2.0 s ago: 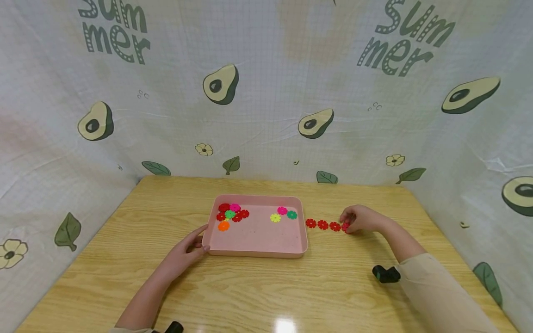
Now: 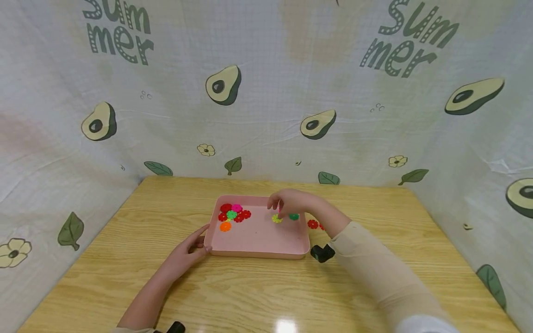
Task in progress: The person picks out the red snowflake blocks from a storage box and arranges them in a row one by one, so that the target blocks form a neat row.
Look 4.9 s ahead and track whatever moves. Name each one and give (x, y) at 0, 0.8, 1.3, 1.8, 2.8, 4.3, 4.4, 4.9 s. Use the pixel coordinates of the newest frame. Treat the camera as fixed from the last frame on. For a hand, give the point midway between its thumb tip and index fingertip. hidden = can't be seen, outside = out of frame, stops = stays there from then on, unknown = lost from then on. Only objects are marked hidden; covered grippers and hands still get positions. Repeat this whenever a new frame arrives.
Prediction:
red snowflake block: (246, 215) (246, 215) (246, 214) (248, 217) (252, 224) (293, 227) (298, 226) (320, 224)
right hand: (274, 217) (251, 218) (246, 222) (248, 224) (252, 229) (291, 229) (296, 229) (323, 226)

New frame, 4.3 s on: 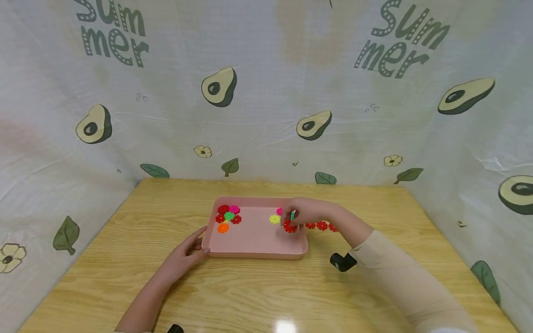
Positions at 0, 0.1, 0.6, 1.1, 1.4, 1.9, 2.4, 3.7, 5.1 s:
red snowflake block: (290, 227) (295, 226) (317, 224) (337, 224) (346, 226) (355, 226) (357, 227) stops
right hand: (288, 229) (293, 229) (320, 226) (340, 228) (347, 230) (355, 231) (358, 231) (324, 220) (249, 222)

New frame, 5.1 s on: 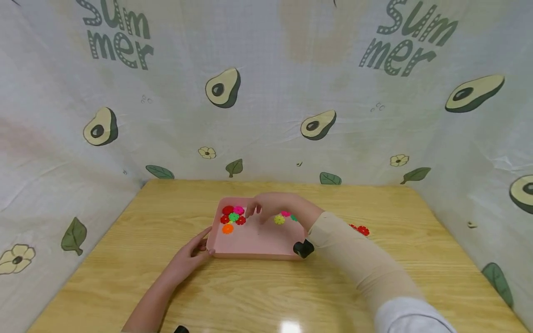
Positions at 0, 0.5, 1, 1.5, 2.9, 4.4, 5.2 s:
red snowflake block: (241, 220) (241, 220) (241, 220) (243, 223) (274, 225) (344, 219) (373, 226)
right hand: (254, 223) (244, 225) (242, 227) (243, 229) (274, 233) (344, 226) (373, 232)

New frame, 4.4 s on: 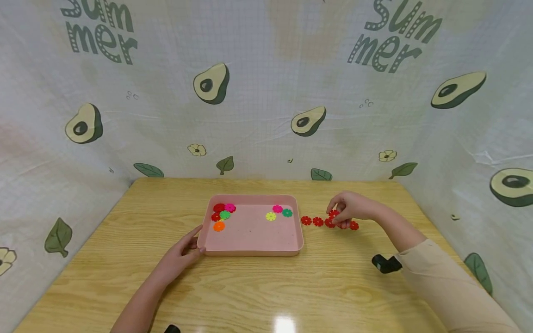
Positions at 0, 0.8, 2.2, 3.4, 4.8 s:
red snowflake block: (334, 215) (362, 221) (365, 223) hidden (364, 225)
right hand: (334, 221) (362, 227) (365, 230) (300, 216) (231, 215)

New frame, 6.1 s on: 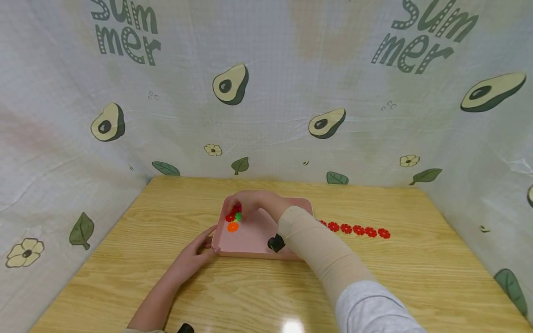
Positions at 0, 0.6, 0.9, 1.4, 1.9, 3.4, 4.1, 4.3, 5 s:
red snowflake block: (236, 210) (238, 216) (239, 216) (241, 217) (252, 216) (310, 229) (341, 229) (351, 229) (376, 229)
right hand: (235, 220) (237, 221) (239, 223) (241, 224) (251, 222) (309, 235) (343, 233) (353, 234) (379, 233)

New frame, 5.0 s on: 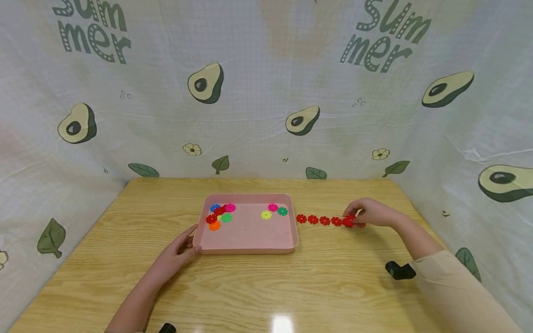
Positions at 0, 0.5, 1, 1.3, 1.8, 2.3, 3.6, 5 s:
red snowflake block: (350, 219) (361, 220) (369, 220) (370, 221) stops
right hand: (352, 222) (364, 225) (370, 225) (371, 226) (371, 226) (368, 222) (296, 217) (232, 220)

